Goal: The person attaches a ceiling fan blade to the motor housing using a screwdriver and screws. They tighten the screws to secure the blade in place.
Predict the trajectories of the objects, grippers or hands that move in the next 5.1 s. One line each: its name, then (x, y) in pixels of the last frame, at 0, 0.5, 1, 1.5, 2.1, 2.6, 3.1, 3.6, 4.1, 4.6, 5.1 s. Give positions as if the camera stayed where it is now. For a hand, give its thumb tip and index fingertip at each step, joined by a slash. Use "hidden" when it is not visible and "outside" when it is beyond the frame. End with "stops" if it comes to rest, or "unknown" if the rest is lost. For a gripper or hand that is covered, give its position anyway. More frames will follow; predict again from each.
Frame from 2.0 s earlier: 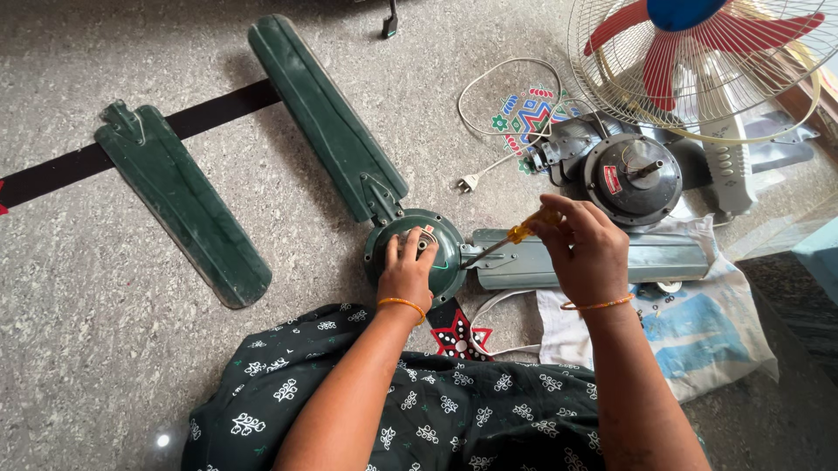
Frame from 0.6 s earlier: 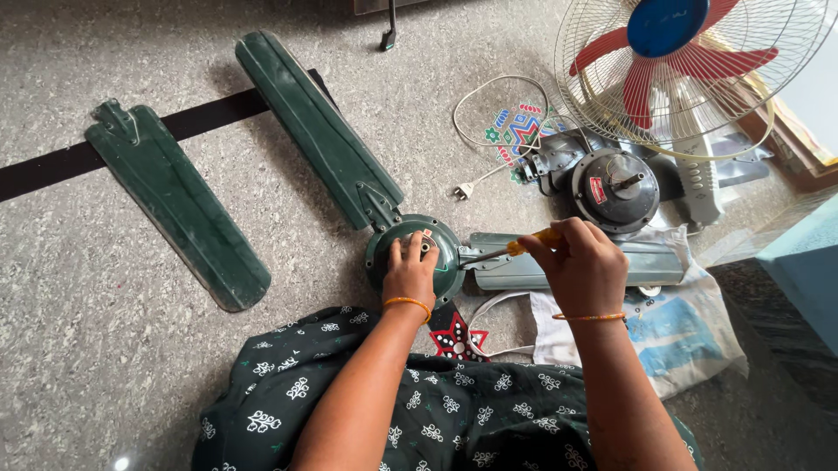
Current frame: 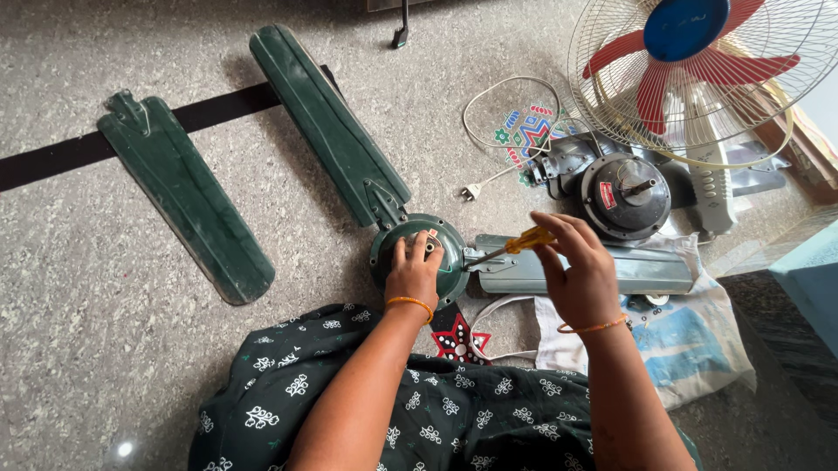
yellow-handled screwdriver: (511, 247) (503, 245) (510, 242) (513, 247) (510, 249) (508, 249) (511, 247) (513, 264) (510, 255) (500, 250) (519, 244)
right hand: (537, 244)/(534, 213) (510, 246)/(527, 225) (528, 241)/(532, 209) (523, 232)/(535, 209) (519, 239)/(545, 222) (524, 237)/(529, 208) (515, 232)/(535, 202) (525, 233)/(530, 228) (527, 235)/(521, 228) (501, 239)/(508, 223) (531, 246)/(535, 222)

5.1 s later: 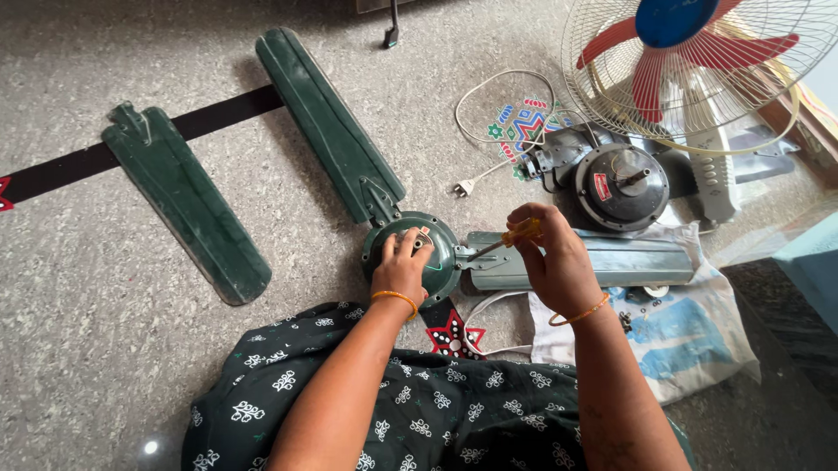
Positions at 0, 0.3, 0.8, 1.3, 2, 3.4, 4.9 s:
yellow-handled screwdriver: (505, 239) (500, 243) (496, 242) (488, 245) stops
right hand: (518, 240)/(521, 216) (514, 242)/(510, 221) (511, 243)/(500, 212) (504, 246)/(489, 214) (484, 231)/(502, 200) (506, 234)/(506, 203) (510, 222)/(513, 195)

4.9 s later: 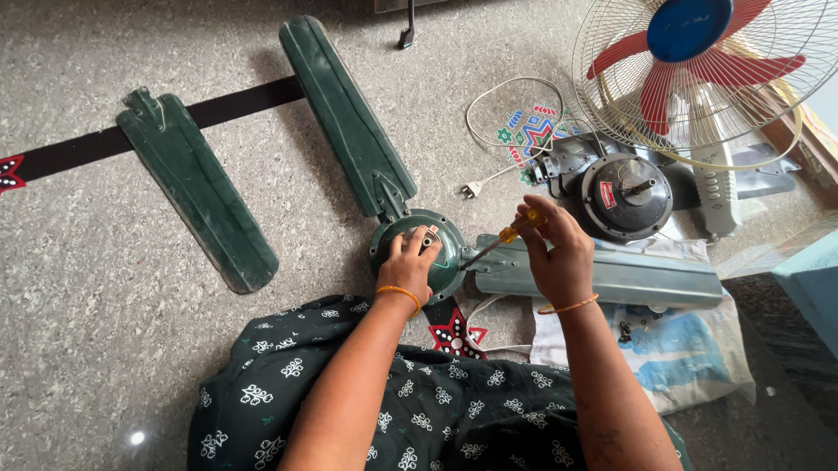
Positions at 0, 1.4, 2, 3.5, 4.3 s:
yellow-handled screwdriver: (504, 237) (475, 315) (471, 328) stops
green ceiling fan blade: (600, 276) (600, 276) (604, 303) (606, 259) (592, 254)
right hand: (523, 222)/(527, 196) (510, 288)/(519, 291) (695, 319)/(695, 328) (620, 333)/(638, 343) (604, 367)/(606, 361)

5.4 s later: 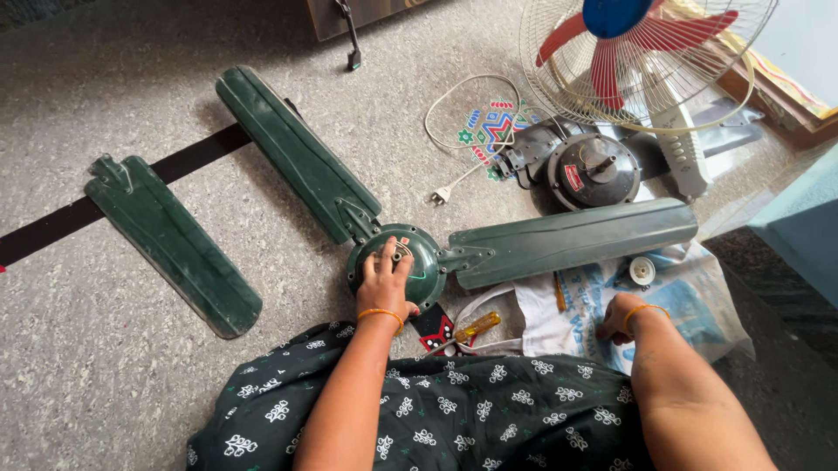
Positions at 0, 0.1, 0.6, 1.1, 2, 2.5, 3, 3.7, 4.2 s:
green ceiling fan motor housing: (397, 271) (397, 271) (399, 266) (401, 259) (412, 259) (415, 260) (415, 260) (412, 260) (408, 262)
small metal screw: hidden hidden hidden (547, 237) (562, 222) (571, 229) (568, 227) (549, 226) hidden
left hand: (416, 312)/(411, 258) (416, 313)/(411, 257) (418, 307)/(413, 249) (418, 298)/(412, 245) (426, 302)/(421, 249) stops
right hand: (601, 336)/(610, 334) (601, 337)/(609, 333) (589, 287)/(594, 291) (561, 245)/(550, 232) (574, 232)/(566, 218) (581, 237)/(572, 220) (580, 231)/(572, 216) (561, 233)/(556, 223) (493, 242)/(485, 235)

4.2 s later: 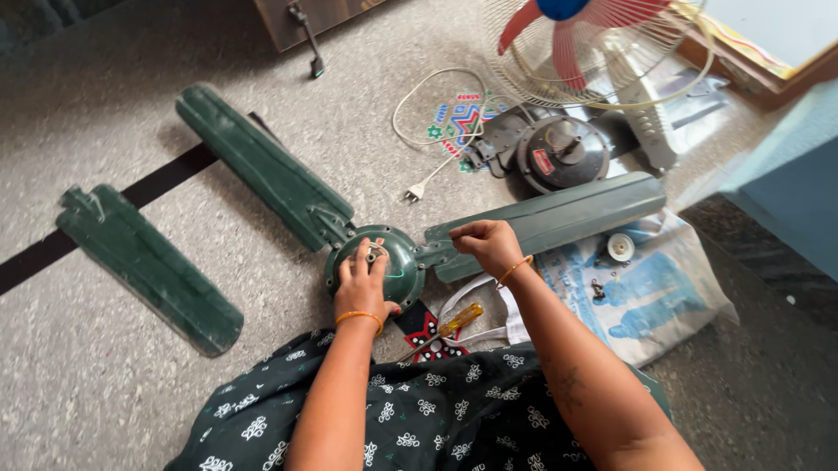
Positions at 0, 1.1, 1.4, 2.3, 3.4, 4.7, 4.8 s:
right hand: (460, 241)/(452, 234) (415, 252)/(413, 245) stops

